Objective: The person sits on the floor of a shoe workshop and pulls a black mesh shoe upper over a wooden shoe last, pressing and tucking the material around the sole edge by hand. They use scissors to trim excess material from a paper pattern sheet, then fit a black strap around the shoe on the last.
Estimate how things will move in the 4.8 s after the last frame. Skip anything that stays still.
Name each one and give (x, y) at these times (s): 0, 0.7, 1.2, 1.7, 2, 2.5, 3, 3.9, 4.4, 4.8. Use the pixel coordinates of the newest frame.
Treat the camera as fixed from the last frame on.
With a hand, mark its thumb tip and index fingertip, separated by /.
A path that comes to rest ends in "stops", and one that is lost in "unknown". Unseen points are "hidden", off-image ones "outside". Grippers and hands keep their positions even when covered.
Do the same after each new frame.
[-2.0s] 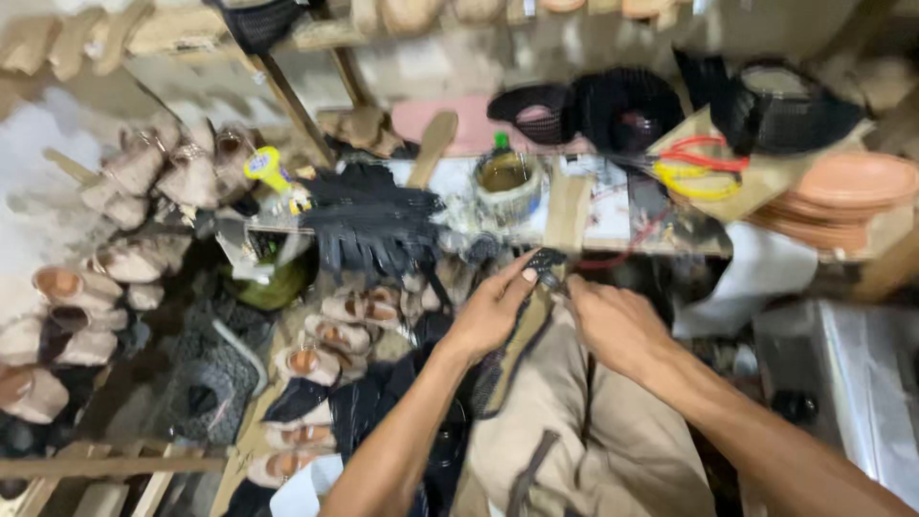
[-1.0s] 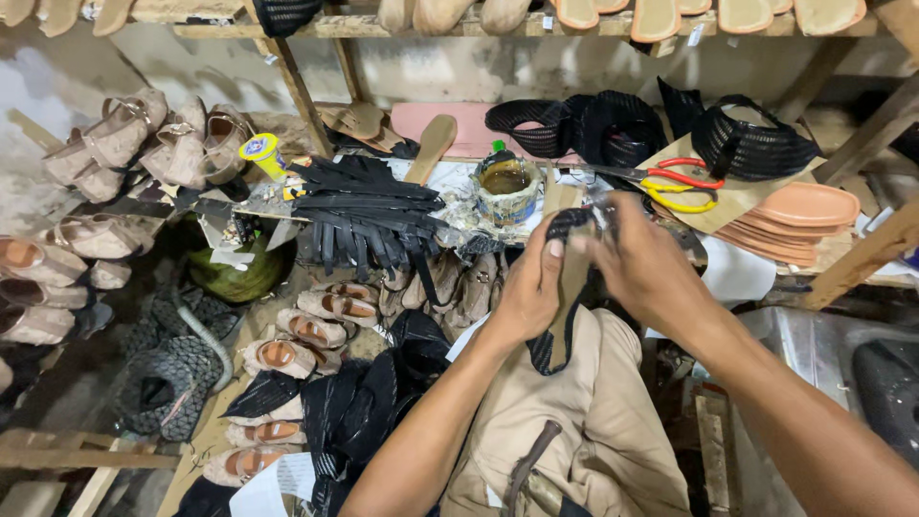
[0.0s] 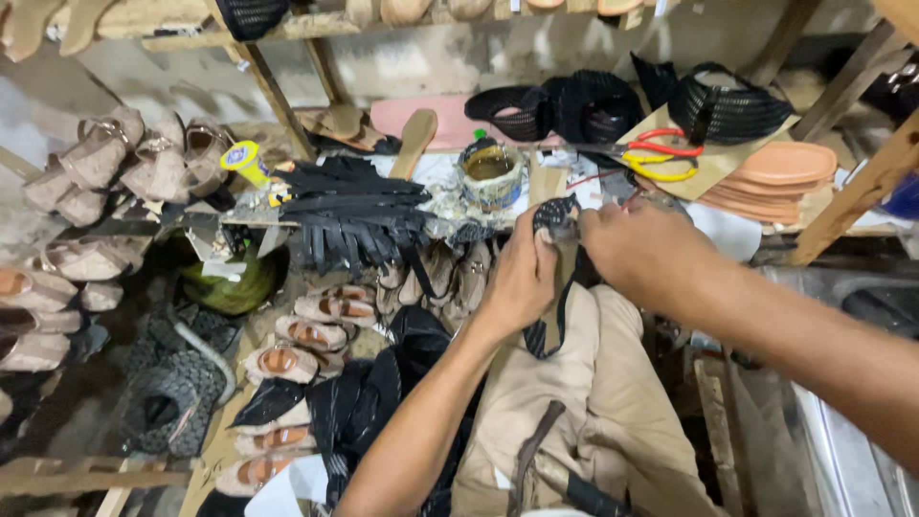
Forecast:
black mesh shoe on wooden last: (554, 276) (546, 282) (504, 277) (468, 254) (484, 261) (488, 271) (472, 266) (579, 342) (591, 347) (585, 348)
metal pincers: (580, 220) (564, 244) (598, 192) stops
cobbler's hammer with black grip: (569, 483) (569, 483) (569, 483) (569, 483) (563, 414) (549, 274) (521, 316) (567, 480) stops
left hand: (541, 237)/(541, 205) (534, 240)/(538, 217) (475, 222)/(474, 215) (434, 192)/(440, 191) (446, 204)/(465, 205) (425, 220)/(474, 209) (422, 236)/(448, 216) (670, 381)/(657, 328) (681, 387)/(670, 337) (668, 390)/(658, 337)
right hand: (609, 248)/(605, 235) (597, 267)/(598, 247) (579, 203)/(600, 178) (569, 384)/(557, 367) (558, 443)/(553, 412) (543, 292)/(527, 286) (518, 329)/(517, 340) (683, 383)/(674, 371) (698, 382)/(691, 379) (682, 380)/(665, 381)

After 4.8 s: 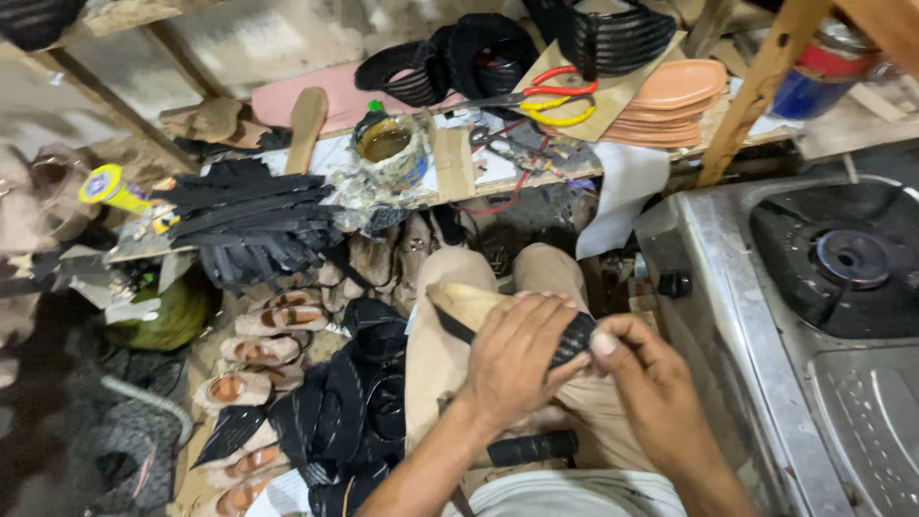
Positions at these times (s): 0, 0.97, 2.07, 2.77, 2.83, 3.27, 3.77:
black mesh shoe on wooden last: (503, 322) outside (394, 214) (482, 303) (490, 305) (485, 283) (414, 286)
metal pincers: (514, 149) (514, 149) (499, 125) (592, 307) (599, 313) (538, 284) (453, 266)
left hand: (586, 349)/(566, 299) (568, 275)/(589, 277) (377, 173)/(375, 153) (553, 308)/(541, 264) (564, 317)/(553, 270) (496, 291)/(498, 241) (404, 275)/(402, 232)
right hand: (600, 332)/(588, 335) outside (485, 129)/(500, 131) (569, 331)/(568, 329) (578, 336)/(584, 339) (535, 314)/(542, 280) (485, 287)/(481, 271)

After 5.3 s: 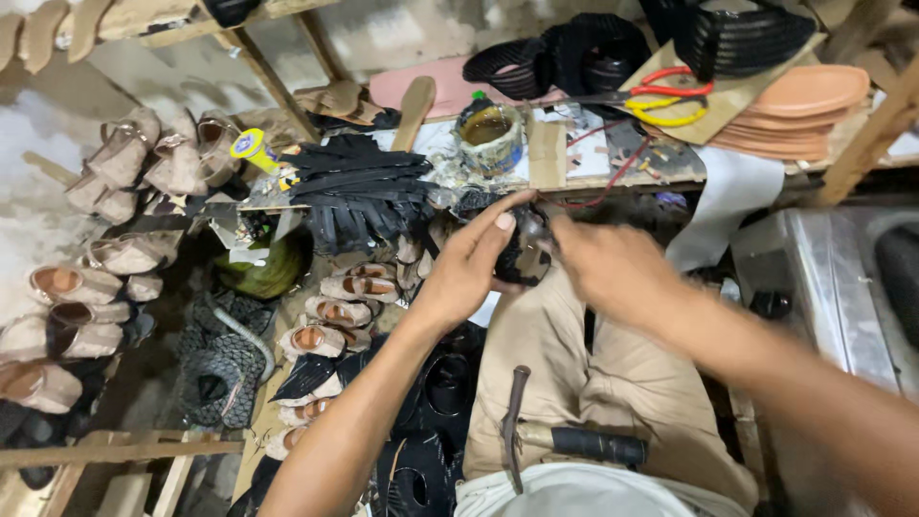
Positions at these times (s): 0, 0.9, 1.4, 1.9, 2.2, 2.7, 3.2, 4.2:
black mesh shoe on wooden last: (517, 251) (519, 259) (546, 260) (561, 277) (548, 253) (551, 246) (575, 248) (570, 266)
metal pincers: (546, 237) (544, 252) (639, 260) (661, 309) (608, 265) (583, 246) (626, 265) (612, 294)
left hand: (508, 219)/(532, 194) (512, 226)/(536, 216) (584, 270)/(572, 220) (611, 321)/(610, 269) (562, 269)/(563, 221) (549, 216)/(571, 197) (581, 251)/(590, 215) (574, 285)/(593, 243)
right hand: (559, 249)/(561, 232) (556, 269)/(558, 249) (600, 263)/(593, 268) (636, 303)/(628, 314) (588, 285)/(596, 271) (591, 256)/(601, 240) (598, 277)/(629, 299) (588, 301)/(619, 337)

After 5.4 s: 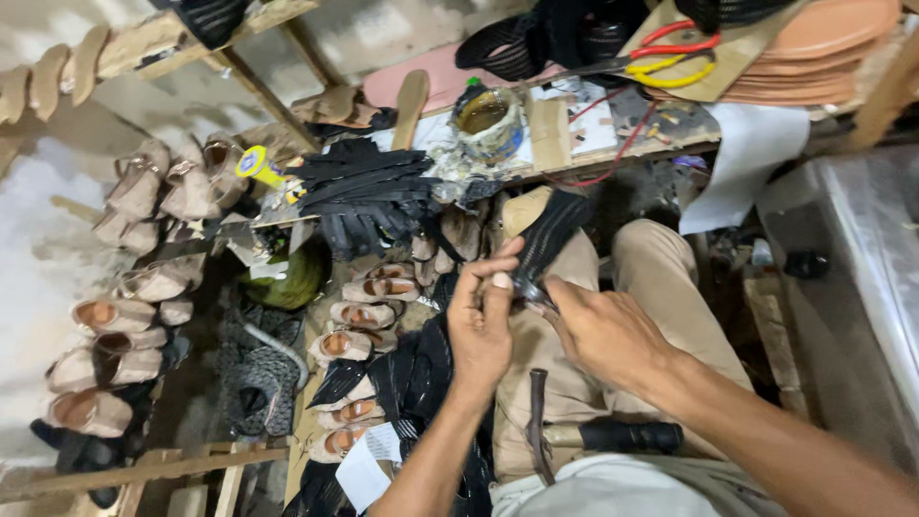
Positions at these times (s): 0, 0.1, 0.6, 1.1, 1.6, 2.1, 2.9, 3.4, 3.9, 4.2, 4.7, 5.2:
black mesh shoe on wooden last: (543, 241) (526, 242) (515, 245) (494, 245) (510, 238) (515, 248) (523, 237) (531, 239) (535, 239) (496, 219) (569, 195) (539, 197)
metal pincers: (541, 299) (543, 306) (553, 318) (536, 325) (546, 316) (558, 327) (569, 327) (562, 326) (620, 174) (581, 110) stops
left hand: (501, 273)/(512, 262) (515, 289)/(517, 271) (524, 316)/(515, 286) (496, 323)/(480, 287) (512, 319)/(495, 281) (519, 323)/(496, 289) (537, 328)/(515, 291) (526, 315)/(519, 281) (523, 277)/(503, 237) (479, 164)/(448, 157) (565, 130)/(571, 119) (521, 130)/(532, 113)
right hand: (551, 314)/(544, 288) (552, 319)/(544, 298) (565, 336)/(567, 327) (560, 337)/(549, 324) (545, 332)/(553, 327) (561, 351)/(567, 352) (564, 344)/(586, 359) (546, 338)/(547, 357) (606, 191)/(625, 175) (587, 120)/(575, 97) (614, 135)/(570, 143) (568, 133)/(533, 134)

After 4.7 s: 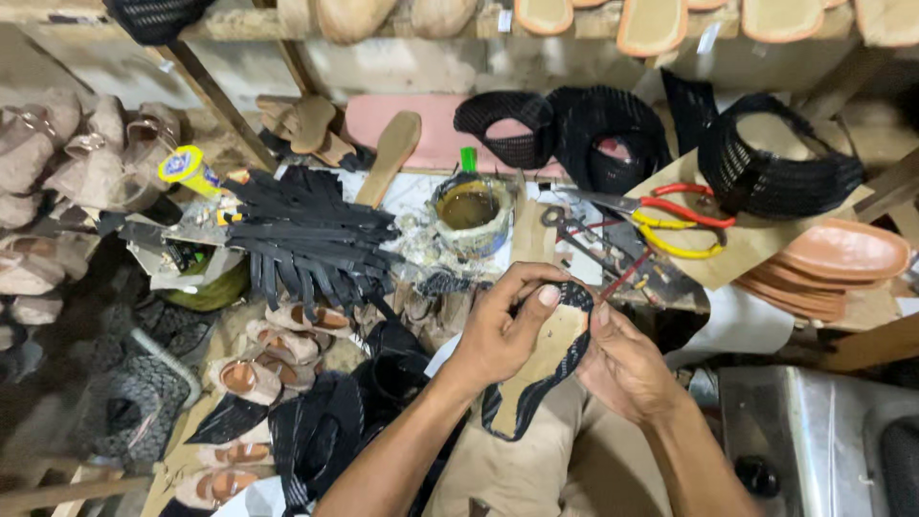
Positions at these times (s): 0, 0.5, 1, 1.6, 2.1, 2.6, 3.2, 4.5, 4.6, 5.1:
black mesh shoe on wooden last: (540, 356) (507, 363) (483, 381) (476, 392) (455, 375) (433, 363) (441, 360) (473, 354) (475, 359) (470, 365)
left hand: (555, 292)/(564, 276) (508, 295)/(524, 273) (485, 312)/(483, 282) (476, 332)/(494, 315) (450, 337)/(431, 300) (390, 282)/(430, 278) (371, 281)/(433, 273) (440, 265)/(455, 262) (443, 268)/(462, 266) (434, 276)/(448, 273)
right hand: (605, 302)/(555, 284) (558, 298)/(518, 272) (506, 316)/(498, 285) (510, 366)/(507, 325) (515, 456)/(512, 428) (445, 295)/(442, 288) (468, 226)/(475, 209) (509, 339)/(470, 285) (516, 336)/(468, 280) (526, 347)/(478, 301)

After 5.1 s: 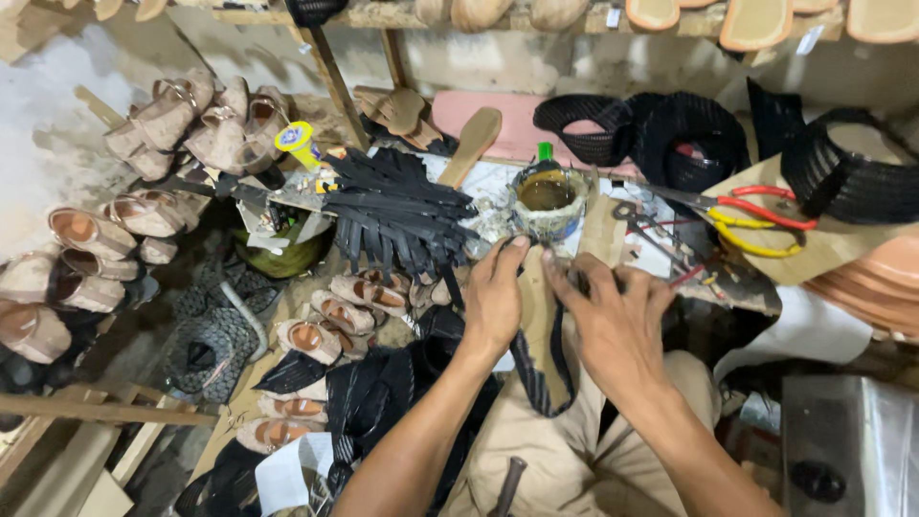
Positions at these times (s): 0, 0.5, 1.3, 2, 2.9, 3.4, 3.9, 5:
black mesh shoe on wooden last: (540, 329) (535, 329) (544, 337) (647, 457) (504, 328) (512, 308) (542, 330) (546, 296)
metal pincers: (658, 238) (658, 238) (658, 238) (658, 238) (658, 238) (658, 238) (658, 238) (640, 291)
left hand: (519, 242)/(527, 245) (516, 248)/(529, 252) (532, 273)/(547, 275) (599, 341)/(666, 371) (464, 296)/(517, 289) (458, 296)/(527, 281) (469, 266)/(506, 252) (539, 236)/(546, 228)
right hand: (597, 316)/(557, 268) (581, 323)/(549, 296) (597, 331)/(553, 284) (628, 466)/(614, 428) (513, 438)/(540, 329) (536, 397)/(563, 332) (608, 403)/(601, 354) (619, 310)/(619, 292)

